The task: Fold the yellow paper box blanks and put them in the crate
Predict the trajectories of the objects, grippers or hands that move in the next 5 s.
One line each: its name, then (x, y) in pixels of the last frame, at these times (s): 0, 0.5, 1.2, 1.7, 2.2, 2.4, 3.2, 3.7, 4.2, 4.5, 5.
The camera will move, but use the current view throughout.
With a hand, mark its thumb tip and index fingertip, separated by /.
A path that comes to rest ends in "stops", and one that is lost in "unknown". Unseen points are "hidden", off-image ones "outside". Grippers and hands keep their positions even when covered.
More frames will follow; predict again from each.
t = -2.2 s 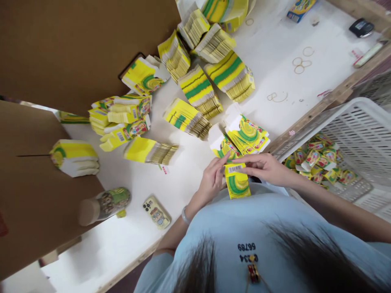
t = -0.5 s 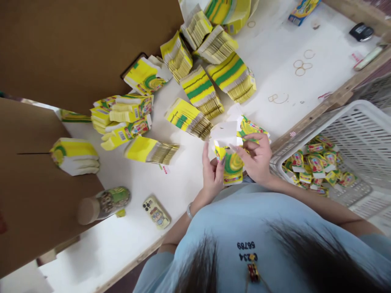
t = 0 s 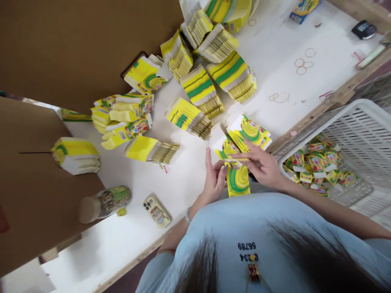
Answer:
yellow paper box blank: (225, 147) (225, 147) (227, 150) (223, 152) (229, 151) (232, 159) (236, 177) (237, 178) (323, 159) hidden hidden
yellow paper box blank: hidden hidden hidden hidden hidden hidden (226, 146) (226, 146) (226, 150) (226, 151) (235, 146)
left hand: (224, 171)/(223, 151) (228, 169)/(231, 155) (214, 127)/(211, 131) (202, 140)/(199, 133) (228, 162)/(230, 149) (227, 163)/(231, 156) (226, 170)/(230, 157) (225, 170)/(230, 155) (214, 131)/(209, 133) (207, 130)/(208, 134) (231, 173)/(223, 137)
right hand: (243, 164)/(233, 159) (237, 177)/(227, 162) (293, 138)/(290, 124) (220, 148)/(218, 133) (235, 145)/(230, 137) (236, 151)/(240, 144) (239, 178)/(232, 163) (238, 177)/(228, 164) (321, 150)/(333, 124) (256, 139)/(257, 121) (234, 147)/(225, 137)

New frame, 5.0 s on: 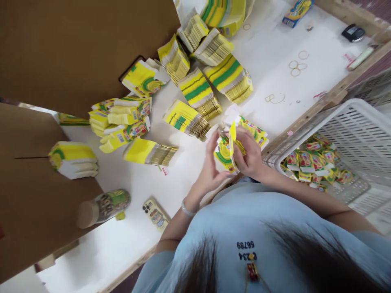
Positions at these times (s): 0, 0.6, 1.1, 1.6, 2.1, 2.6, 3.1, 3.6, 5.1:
yellow paper box blank: (233, 146) (227, 162) (235, 180) (234, 177) (310, 157) hidden hidden hidden hidden
yellow paper box blank: hidden hidden (223, 148) (223, 148) (226, 152) (223, 153) (228, 146) (227, 164) hidden
left hand: (229, 173)/(220, 138) (219, 164)/(206, 146) (220, 171)/(220, 151) (224, 169)/(228, 156) (219, 132)/(207, 122) (196, 133)/(201, 135) (233, 168)/(228, 141) (217, 163)/(208, 146) (220, 145)/(208, 128)
right hand: (232, 148)/(223, 138) (233, 154)/(235, 138) (239, 168)/(231, 160) (236, 177)/(226, 160) (297, 144)/(294, 140) (215, 152)/(216, 130) (232, 145)/(220, 136) (228, 157)/(225, 146) unknown

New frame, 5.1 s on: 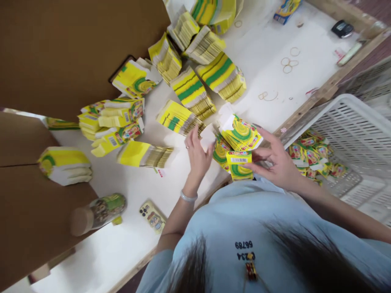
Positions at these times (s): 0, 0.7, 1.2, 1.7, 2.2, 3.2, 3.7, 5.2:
yellow paper box blank: (219, 149) (216, 150) (223, 183) (224, 179) (234, 198) (246, 210) (245, 204) hidden
left hand: (215, 145)/(202, 129) (195, 133)/(198, 126) (201, 185)/(201, 161) (232, 197)/(229, 172) (226, 198)/(211, 175) (237, 204)/(238, 185) (238, 197)/(236, 178) (228, 187)/(231, 169)

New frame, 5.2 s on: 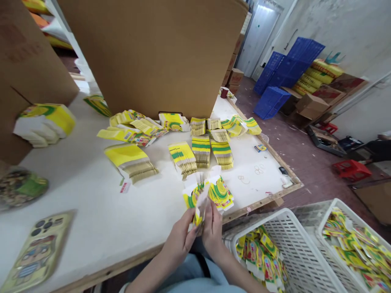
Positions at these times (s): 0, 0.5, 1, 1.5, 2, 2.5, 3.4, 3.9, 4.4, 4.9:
yellow paper box blank: (199, 212) (196, 244) (203, 230) (200, 229) (200, 263) (206, 269) (206, 264) (203, 267) hidden hidden
yellow paper box blank: (192, 195) (192, 195) (192, 195) (192, 195) (192, 195) (192, 195) (192, 195) (192, 195) (203, 202) (205, 202)
left hand: (197, 224)/(204, 215) (193, 241)/(202, 236) (199, 255)/(208, 230) (193, 238)/(197, 222) (193, 253)/(201, 236) (200, 255)/(206, 240) (201, 243)/(207, 234) (195, 246)/(204, 230) (199, 181)/(195, 174) (188, 179)/(193, 179)

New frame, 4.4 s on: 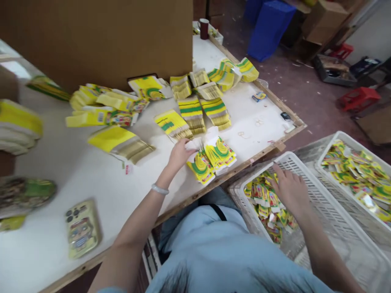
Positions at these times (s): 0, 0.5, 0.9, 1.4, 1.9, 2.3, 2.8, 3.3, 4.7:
yellow paper box blank: (200, 165) (190, 166) (195, 168) (187, 177) (195, 204) (199, 229) outside outside hidden
yellow paper box blank: hidden hidden hidden hidden hidden (200, 163) (200, 163) (200, 163) (221, 164)
left hand: (194, 147)/(189, 142) (177, 148)/(184, 146) (201, 189)/(190, 159) (193, 181)/(196, 172) (194, 197)/(192, 180) (204, 203)/(208, 200) (206, 237)/(215, 217) (209, 224)/(213, 213) (212, 181)/(210, 155)
right hand: (267, 174)/(267, 166) (193, 165)/(195, 148) (201, 168)/(192, 158) (198, 172)/(195, 168) (208, 190)/(206, 180) (215, 194)/(211, 198) (224, 245)/(216, 224) (223, 237)/(215, 214) (212, 162)/(207, 154)

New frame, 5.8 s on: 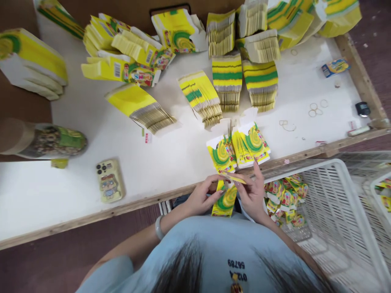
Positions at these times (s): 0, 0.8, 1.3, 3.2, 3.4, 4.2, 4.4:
yellow paper box blank: (222, 153) (222, 153) (221, 154) (221, 197) (220, 198) (219, 204) (219, 204)
left hand: (221, 192)/(224, 179) (220, 187)/(225, 169) (223, 130)/(218, 124) (220, 192)/(216, 173) (221, 191)/(217, 175) (216, 191)/(219, 170) (215, 189)/(223, 183)

